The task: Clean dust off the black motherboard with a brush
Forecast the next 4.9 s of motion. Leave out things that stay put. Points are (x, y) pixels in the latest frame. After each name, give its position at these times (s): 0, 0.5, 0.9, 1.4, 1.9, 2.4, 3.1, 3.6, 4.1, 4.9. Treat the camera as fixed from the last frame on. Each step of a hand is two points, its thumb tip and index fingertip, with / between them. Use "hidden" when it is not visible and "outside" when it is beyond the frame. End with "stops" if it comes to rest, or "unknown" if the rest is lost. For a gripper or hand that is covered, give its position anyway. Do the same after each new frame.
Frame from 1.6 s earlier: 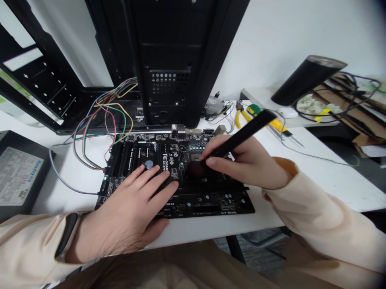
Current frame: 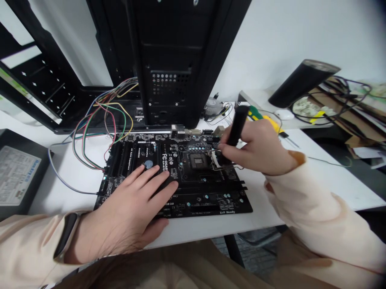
black dusting brush: (234, 134) (241, 128) (228, 135) (230, 136) (230, 140) (246, 126) (241, 139) (231, 140) (235, 137) (217, 152)
right hand: (218, 143)/(221, 150) (219, 141)/(217, 145) (213, 147)/(209, 148) (212, 149)/(210, 151) (212, 150)/(210, 151) (216, 142)/(216, 138) (215, 145)/(215, 146) (210, 146)/(210, 146) (214, 142)/(214, 145) (206, 151)/(202, 154)

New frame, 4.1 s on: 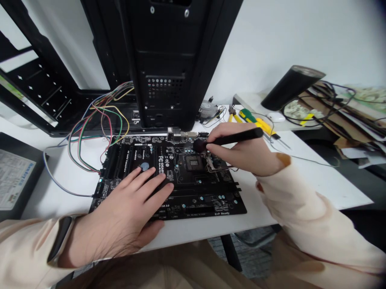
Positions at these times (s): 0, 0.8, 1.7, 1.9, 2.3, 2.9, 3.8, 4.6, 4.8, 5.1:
black dusting brush: (228, 139) (211, 153) (232, 136) (233, 133) (239, 129) (247, 127) (240, 145) (214, 155) (220, 152) (256, 131)
silver CPU socket retention plate: (217, 163) (217, 163) (217, 163) (217, 163) (217, 163) (217, 163) (218, 162) (194, 160) (189, 160) (194, 164)
right hand: (208, 144)/(208, 147) (201, 153)/(197, 156) (217, 137)/(218, 142) (212, 138)/(213, 142) (221, 133)/(224, 139) (231, 118)/(234, 133) (227, 153)/(219, 162) (202, 165)/(191, 171) (217, 151)/(197, 165) (280, 91)/(238, 133)

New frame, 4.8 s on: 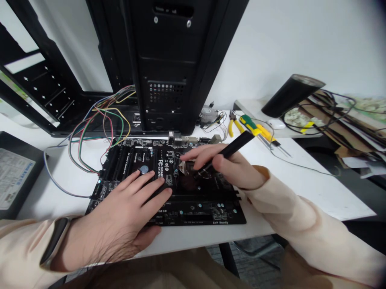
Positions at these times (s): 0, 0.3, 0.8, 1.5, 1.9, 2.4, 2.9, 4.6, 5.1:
black dusting brush: (219, 158) (255, 138) (227, 156) (233, 142) (228, 142) (247, 129) (232, 141) (247, 148) (245, 156)
left hand: (153, 218)/(171, 193) (152, 218)/(171, 193) (152, 219)/(171, 193) (151, 218)/(172, 192) (148, 217)/(171, 191) (152, 217)/(170, 192) (150, 206)/(170, 192) unknown
right hand: (216, 158)/(196, 170) (279, 100)/(237, 140) (209, 159)/(230, 167) (215, 140)/(231, 152) (216, 137)/(231, 150) (223, 130)/(235, 143) (218, 140)/(233, 151) (230, 141)/(244, 152) (226, 149)/(244, 157)

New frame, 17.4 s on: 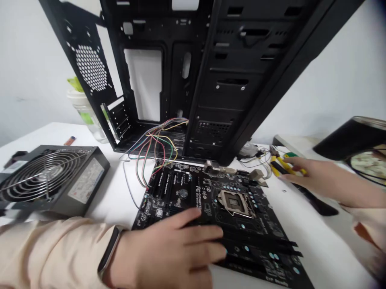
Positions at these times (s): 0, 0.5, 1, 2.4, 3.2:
left hand: (201, 281)/(200, 274) (181, 197)/(189, 187) (177, 197)/(176, 202) (183, 255)/(188, 217) (189, 253)/(188, 220)

